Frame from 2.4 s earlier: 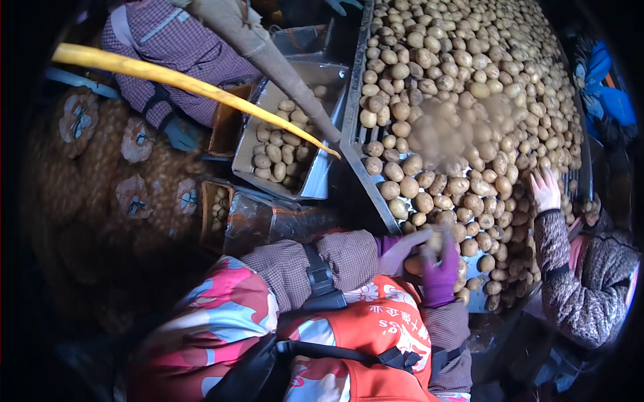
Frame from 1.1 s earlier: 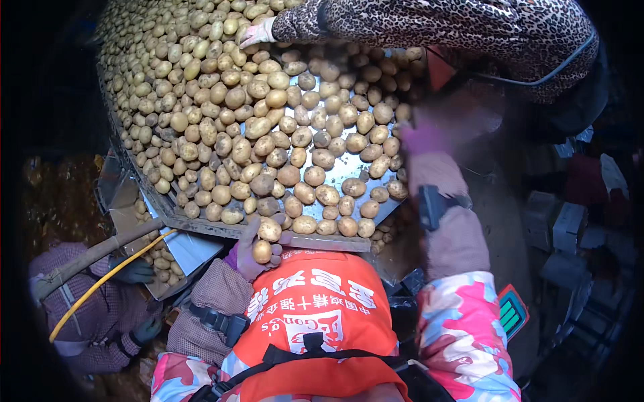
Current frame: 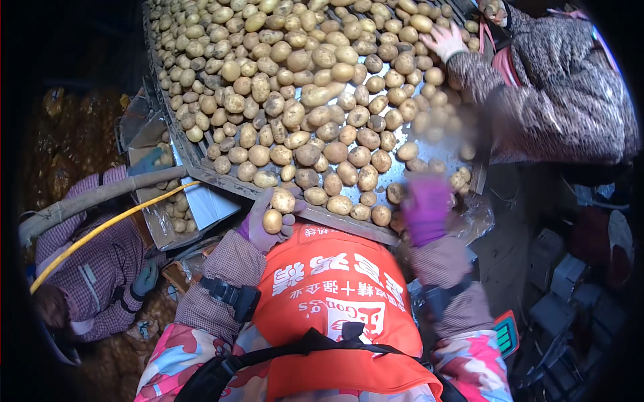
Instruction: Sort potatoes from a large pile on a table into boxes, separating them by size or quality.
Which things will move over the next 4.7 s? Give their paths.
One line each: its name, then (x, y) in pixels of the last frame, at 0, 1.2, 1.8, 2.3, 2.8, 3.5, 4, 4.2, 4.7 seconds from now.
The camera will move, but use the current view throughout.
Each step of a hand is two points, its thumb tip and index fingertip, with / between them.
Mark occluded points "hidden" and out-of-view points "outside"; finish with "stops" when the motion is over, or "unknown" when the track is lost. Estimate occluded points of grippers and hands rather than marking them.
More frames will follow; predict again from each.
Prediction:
white cardboard box with plastic liner: hidden hidden hidden hidden (400, 313) (400, 313) (393, 304) (398, 315) (417, 384)
handful of yellow potatoes: (278, 210) (289, 208) (303, 208) (315, 203) (379, 272) (398, 325) (404, 330) (400, 336) (413, 376)
round yellow potato: hidden hidden hidden (409, 154) (394, 279) (396, 329) (400, 335) (399, 341) hidden
left hand: (274, 187)/(300, 192) (294, 178)/(320, 191) (300, 174)/(329, 177) (308, 173)/(345, 178) (362, 260)/(383, 272) (409, 311)/(403, 324) (410, 322)/(403, 331) (411, 327)/(398, 337) (417, 384)/(437, 383)
right hand: (407, 200)/(406, 182) (445, 144)/(456, 127) (396, 90)/(405, 68) (422, 155)/(415, 135) (396, 267)/(397, 248) (371, 310)/(370, 308) (363, 304)/(362, 302) (359, 319)/(359, 317) (370, 374)/(364, 374)

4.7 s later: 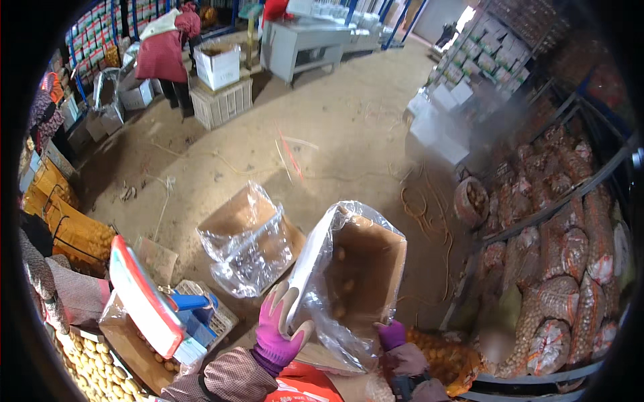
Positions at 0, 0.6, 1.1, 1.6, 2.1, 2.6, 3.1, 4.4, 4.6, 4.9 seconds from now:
white cardboard box with plastic liner: (347, 281) outside hidden hidden hidden hidden hidden hidden hidden hidden
left hand: (308, 328)/(296, 292) outside unknown

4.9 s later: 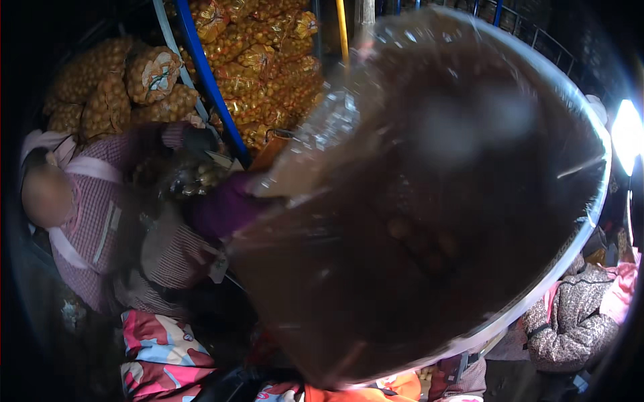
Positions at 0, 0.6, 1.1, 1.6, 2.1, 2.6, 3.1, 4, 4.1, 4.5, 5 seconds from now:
white cardboard box with plastic liner: (423, 201) (262, 175) (232, 164) (310, 144) (331, 178) (343, 178) stops
small yellow potato: hidden hidden hidden hidden hidden hidden hidden (430, 285) (426, 280) (375, 258) (249, 182)
left hand: (295, 207)/(299, 188) (125, 237)/(123, 229) (155, 165)/(153, 155) (263, 143)/(262, 140) (310, 167)/(310, 164) (312, 188)/(315, 184) (409, 281)/(410, 284) (436, 275)/(439, 285) (436, 270)/(438, 280) (382, 243)/(386, 253) (255, 174)/(256, 173)
right hand: (402, 314)/(398, 303) (316, 281)/(309, 267) (305, 217)/(301, 202) (431, 283)/(431, 278) (414, 325)/(422, 321) (428, 333)/(438, 327) (455, 314)/(468, 305) (491, 306)/(503, 302) (482, 294)/(497, 286) (451, 310)/(464, 298) (412, 304)/(416, 290)

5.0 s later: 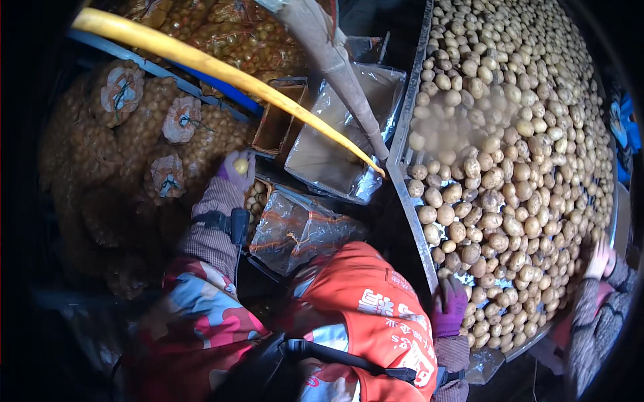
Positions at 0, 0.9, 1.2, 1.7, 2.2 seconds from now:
left hand: (244, 155)/(246, 152) (418, 248)/(412, 257) (454, 243)/(443, 251) (450, 234)/(440, 246) (446, 232)/(435, 244)
right hand: (441, 297)/(447, 281) (512, 332)/(518, 329) (472, 329)/(486, 323) (459, 331)/(472, 322) (510, 288)/(523, 281)

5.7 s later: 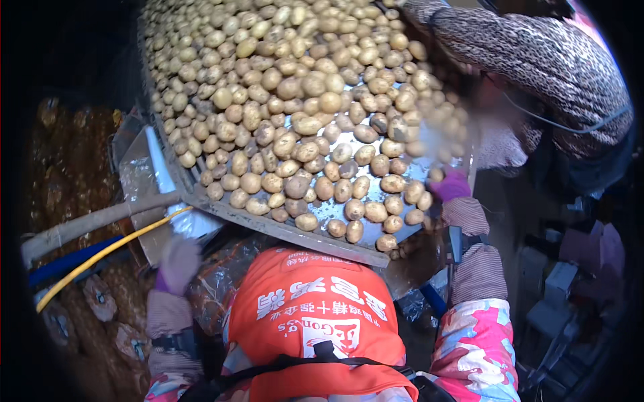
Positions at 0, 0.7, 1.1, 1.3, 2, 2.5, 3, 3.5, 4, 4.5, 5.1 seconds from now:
round pale potato: hidden hidden hidden hidden hidden hidden (280, 243) (149, 252) hidden hidden hidden
left hand: (176, 242)/(189, 236) (226, 239)/(242, 228) (99, 200)/(104, 196) (124, 210)/(132, 204) (267, 201)/(281, 208) (268, 196)/(283, 205) (295, 239)/(298, 230) (141, 252)/(152, 247) (252, 224)/(270, 225) (308, 206)/(318, 211) (290, 203)/(313, 213)
right hand: (432, 183)/(444, 168) (311, 143)/(309, 116) (331, 189)/(329, 168) (277, 235)/(273, 220) (415, 234)/(423, 216) (356, 209)/(355, 184) (380, 150)/(389, 137) (402, 200)/(411, 181) (367, 137)/(376, 116) (364, 159)/(376, 133) (294, 236)/(303, 206)

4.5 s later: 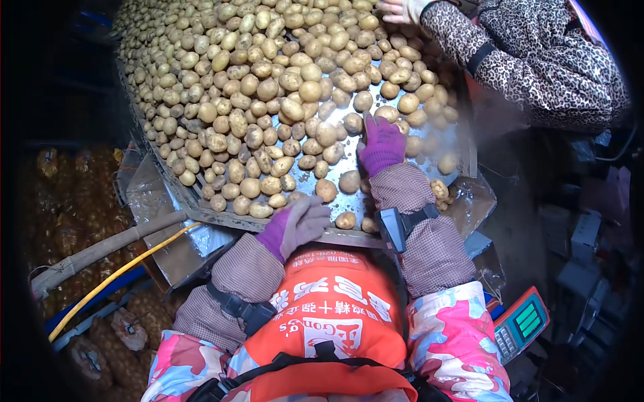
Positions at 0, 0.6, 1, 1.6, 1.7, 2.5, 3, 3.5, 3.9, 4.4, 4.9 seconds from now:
handful of yellow potatoes: hidden (300, 222) (301, 226) (344, 175) (350, 168) (318, 225) (223, 250) hidden hidden hidden hidden
yellow potato: hidden hidden hidden hidden hidden hidden hidden hidden (302, 232) (157, 271) hidden
left hand: (310, 200)/(322, 203) (291, 199)/(317, 206) (286, 198)/(312, 201) (349, 189)/(352, 163) (353, 180)/(351, 159) (314, 215)/(342, 212) (224, 254)/(229, 238) (185, 259)/(193, 259) (292, 218)/(309, 212) (161, 259)/(167, 252) (205, 244)/(197, 239)
right hand: (360, 143)/(367, 115) (299, 232)/(304, 200) (297, 218)/(304, 197) (433, 180)/(440, 167) (436, 184)/(441, 171) (320, 225)/(321, 193) (384, 169)/(397, 139) (373, 176)/(392, 140) (304, 233)/(304, 198) (373, 128)/(384, 109) (440, 108)/(449, 99)

